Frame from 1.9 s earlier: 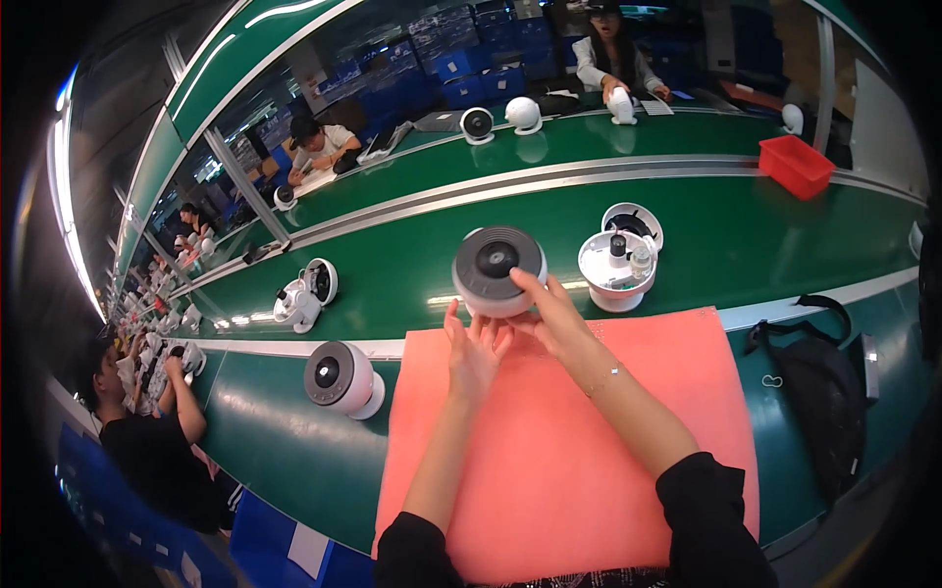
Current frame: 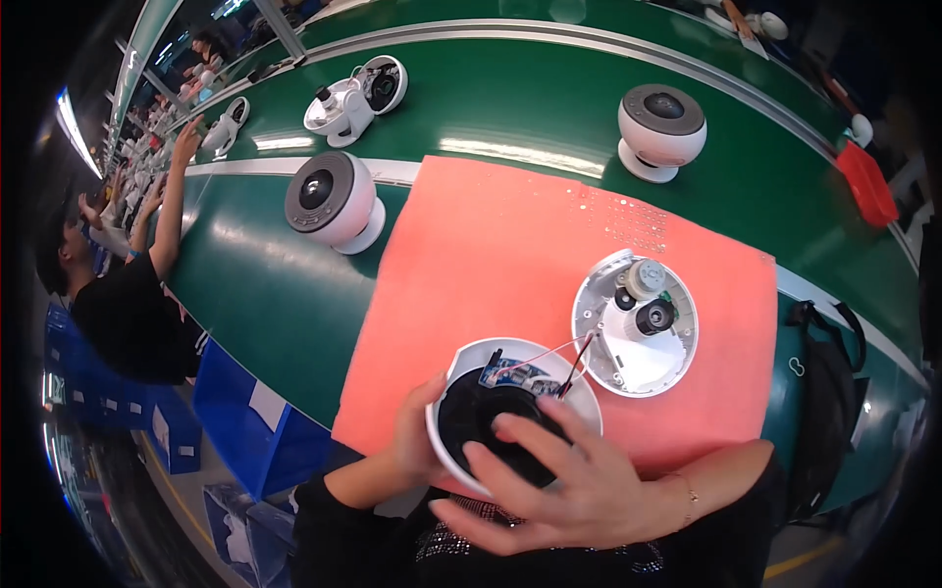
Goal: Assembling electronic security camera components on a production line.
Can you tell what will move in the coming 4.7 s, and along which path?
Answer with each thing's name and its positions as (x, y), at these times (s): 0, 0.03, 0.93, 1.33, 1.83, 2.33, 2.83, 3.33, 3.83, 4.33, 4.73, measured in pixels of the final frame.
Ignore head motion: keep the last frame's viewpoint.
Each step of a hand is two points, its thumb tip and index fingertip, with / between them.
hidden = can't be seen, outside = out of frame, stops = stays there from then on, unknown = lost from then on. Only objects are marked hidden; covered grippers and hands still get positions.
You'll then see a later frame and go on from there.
white dome camera with dark face: (567, 375) (547, 390) (635, 331) (635, 339) (621, 339) (612, 353) (609, 354) (617, 356) (715, 275) outside (768, 95)
white dome camera with dark face: (353, 101) (353, 101) (353, 101) (353, 101) (353, 101) (353, 101) (353, 101) (353, 101) (353, 101) (492, 63) (553, 56)
left hand: (427, 366)/(511, 373) (404, 373)/(497, 383) (549, 385)/(557, 350) (575, 375)/(546, 334) (571, 347)/(505, 343) (573, 357)/(502, 345) (580, 364)/(499, 351) (592, 366)/(586, 323) (617, 394)/(576, 147) (452, 13)/outside (557, 38)/(553, 59)
right hand: (524, 503)/(489, 472) (479, 519)/(430, 498) (707, 341)/(684, 282) (687, 319)/(681, 302) (665, 257)/(681, 302) (650, 401)/(619, 340) (649, 379)/(631, 303) (676, 329)/(659, 287) (711, 330)/(736, 115) (672, 159)/outside (792, 103)/(757, 127)

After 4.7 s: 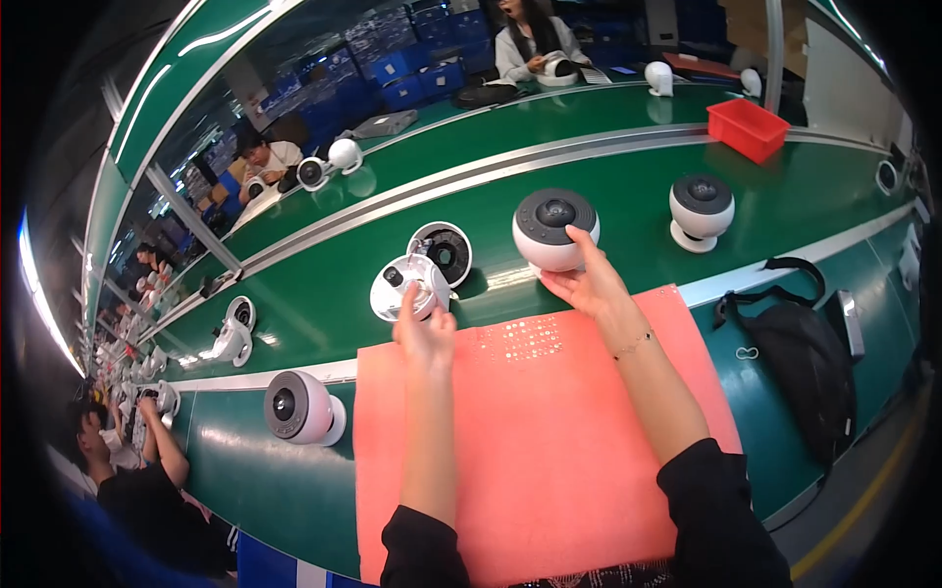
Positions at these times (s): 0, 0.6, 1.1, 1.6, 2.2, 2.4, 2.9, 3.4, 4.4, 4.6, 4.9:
white dome camera with dark face: (555, 231) (580, 259) stops
white dome camera with dark face: (419, 279) (442, 287) (500, 380) (514, 467) (501, 490) (497, 502) (501, 521) (448, 530) (468, 501) (473, 504) (489, 508)
left hand: (410, 286)/(418, 286) (384, 284)/(397, 286) (428, 310)/(445, 312) (515, 411)/(525, 412) (478, 546)/(467, 497) (477, 553)/(464, 507) (475, 554)/(473, 548) (420, 558)/(410, 552) (433, 578)/(409, 510) (441, 574)/(423, 512) (471, 565)/(458, 518)
right hand: (570, 227)/(569, 245) (519, 321)/(489, 292) (577, 432)/(586, 415) (552, 456)/(547, 430) (547, 533)/(555, 496) (541, 546)/(552, 508) (551, 564)/(538, 570) outside (507, 578)/(539, 518) (503, 567)/(522, 503) (509, 554)/(507, 504)

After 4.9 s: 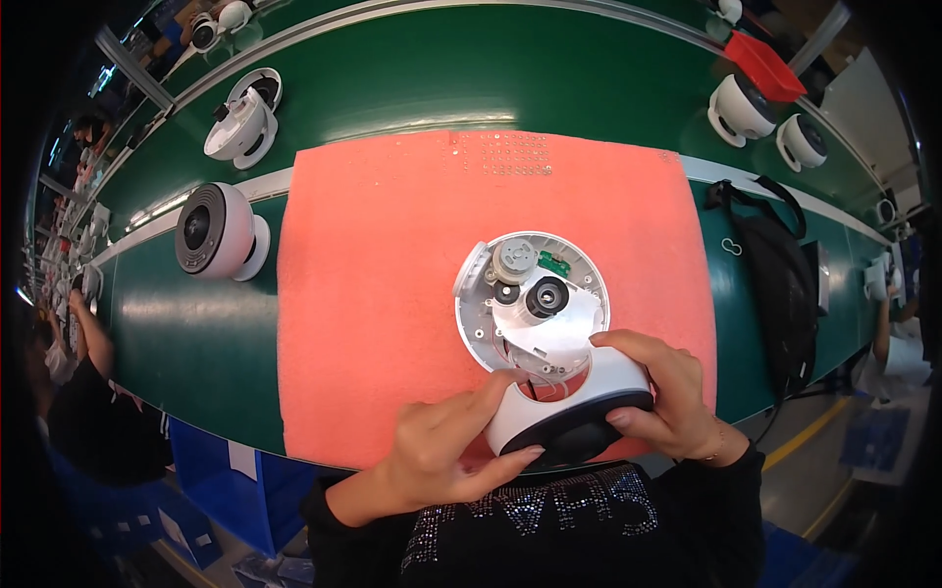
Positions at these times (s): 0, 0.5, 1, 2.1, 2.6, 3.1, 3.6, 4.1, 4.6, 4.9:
white dome camera with dark face: (551, 350) (549, 344) (543, 353) (545, 346) (549, 350) (559, 354) (599, 358) (664, 357) (671, 357) (681, 366)
left hand: (531, 447)/(518, 368) (544, 453)/(489, 341) (526, 462)/(502, 393) (531, 450)/(511, 398) (526, 445)/(511, 396) (541, 455)/(503, 403) (571, 449)/(532, 416) (629, 448)/(573, 385) (623, 446)/(592, 403) (638, 446)/(616, 407)
right hand: (594, 422)/(600, 340) (607, 349)/(599, 305) (586, 441)/(583, 369) (581, 438)/(575, 380) (577, 452)/(593, 381) (593, 447)/(620, 372) (631, 449)/(628, 400) (695, 441)/(718, 347) (722, 435)/(725, 378) (735, 413)/(728, 369)

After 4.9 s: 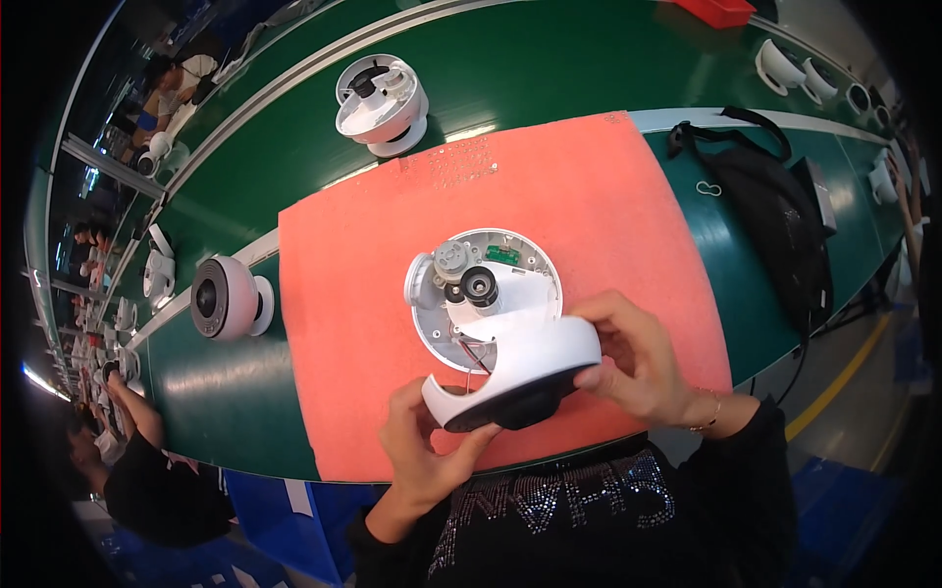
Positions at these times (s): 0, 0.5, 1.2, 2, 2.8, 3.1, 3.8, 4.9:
white dome camera with dark face: (497, 332) (439, 319) (479, 340) (463, 350) (421, 292) (421, 290) (418, 273) (371, 33)
left hand: (497, 424)/(439, 381) (357, 345)/(382, 348) (442, 395)/(404, 400) (426, 388)/(401, 420) (401, 312)/(391, 350) (400, 317)/(385, 350) (409, 324)/(371, 263) (299, 64)/(337, 40)
right hand: (570, 380)/(561, 327) (438, 225)/(440, 271) (470, 281)/(510, 277) (436, 278)/(476, 277) (433, 309)/(398, 292) (435, 309)/(393, 295) (405, 293)/(400, 223) (389, 69)/outside

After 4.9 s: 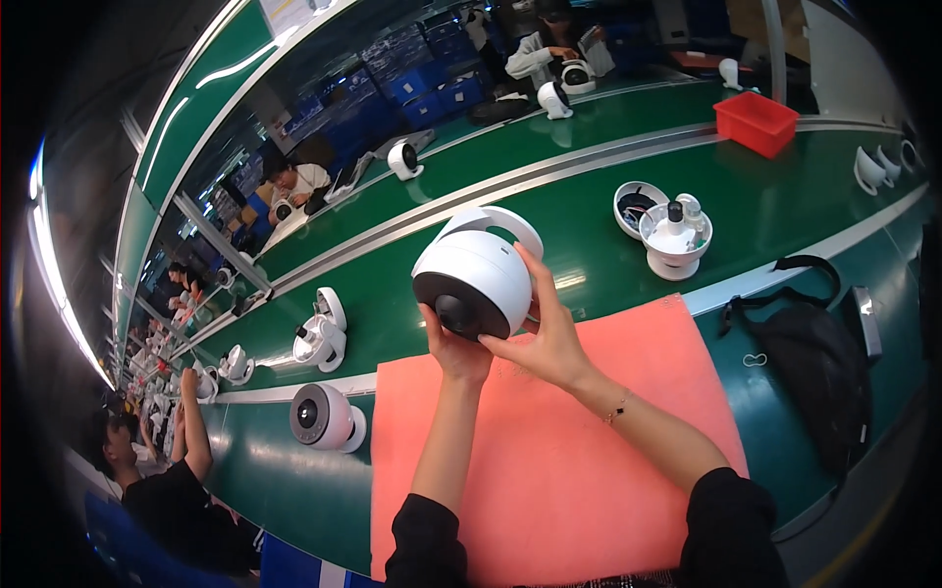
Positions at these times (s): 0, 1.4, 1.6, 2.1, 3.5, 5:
white dome camera with dark face: (474, 276) (475, 302) stops
white dome camera with dark face: (665, 231) (439, 370) (408, 439) (408, 462) (466, 482) (465, 477)
left hand: (419, 306)/(447, 273) (396, 395)/(434, 384) (345, 459)/(383, 440) (341, 507)/(389, 457) (421, 491)/(418, 467) (440, 493)/(417, 486)
right hand: (485, 341)/(523, 247) (493, 341)/(485, 311) (473, 420)/(468, 383) (382, 534)/(359, 506) (476, 482)/(474, 453) (460, 477)/(454, 446)

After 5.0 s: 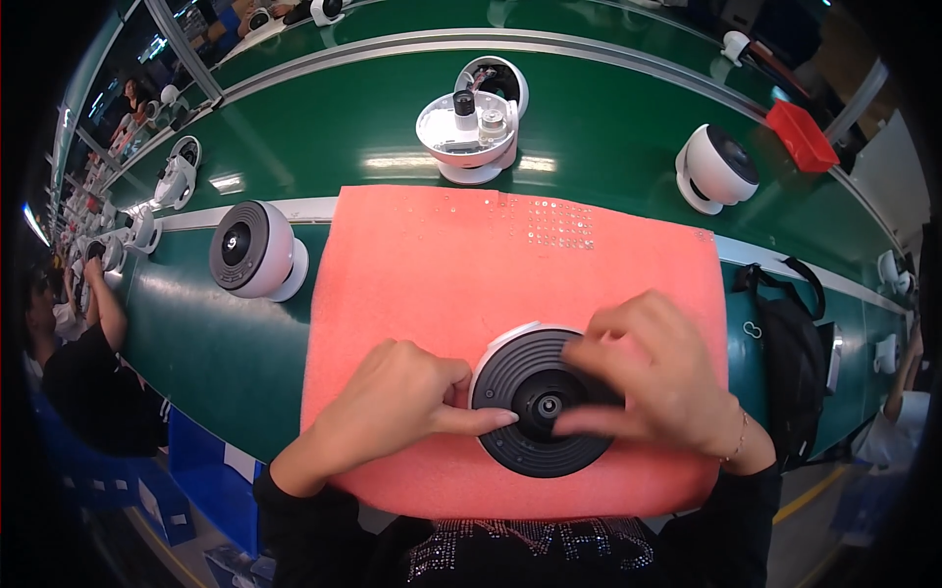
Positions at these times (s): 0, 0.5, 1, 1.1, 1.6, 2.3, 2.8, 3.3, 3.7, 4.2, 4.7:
white dome camera with dark face: (548, 400) (543, 403) (558, 399) (575, 391) (620, 48) (498, 79) (524, 112) stops
white dome camera with dark face: (473, 123) (473, 123) (473, 123) (473, 123) (473, 123) (648, 116) (667, 62) (519, 378) (559, 371) (628, 332) (623, 405)
left hand: (493, 424)/(442, 405) (500, 425)/(445, 401) (529, 456)/(514, 350) (543, 469)/(515, 322) (268, 217)/(382, 106) (432, 66)/(452, 99) (406, 133)/(438, 147) (387, 388)/(463, 321) (445, 438)/(475, 311) (563, 376)/(546, 275) (567, 481)/(551, 393)
right hand: (572, 411)/(578, 353) (563, 459)/(508, 411) (586, 447)/(597, 334) (585, 449)/(614, 316) (573, 428)/(696, 24) (660, 137)/(643, 155) (751, 122)/(716, 89) (639, 306)/(599, 279) (484, 505)/(440, 473) (696, 343)/(693, 276) (678, 446)/(679, 363)

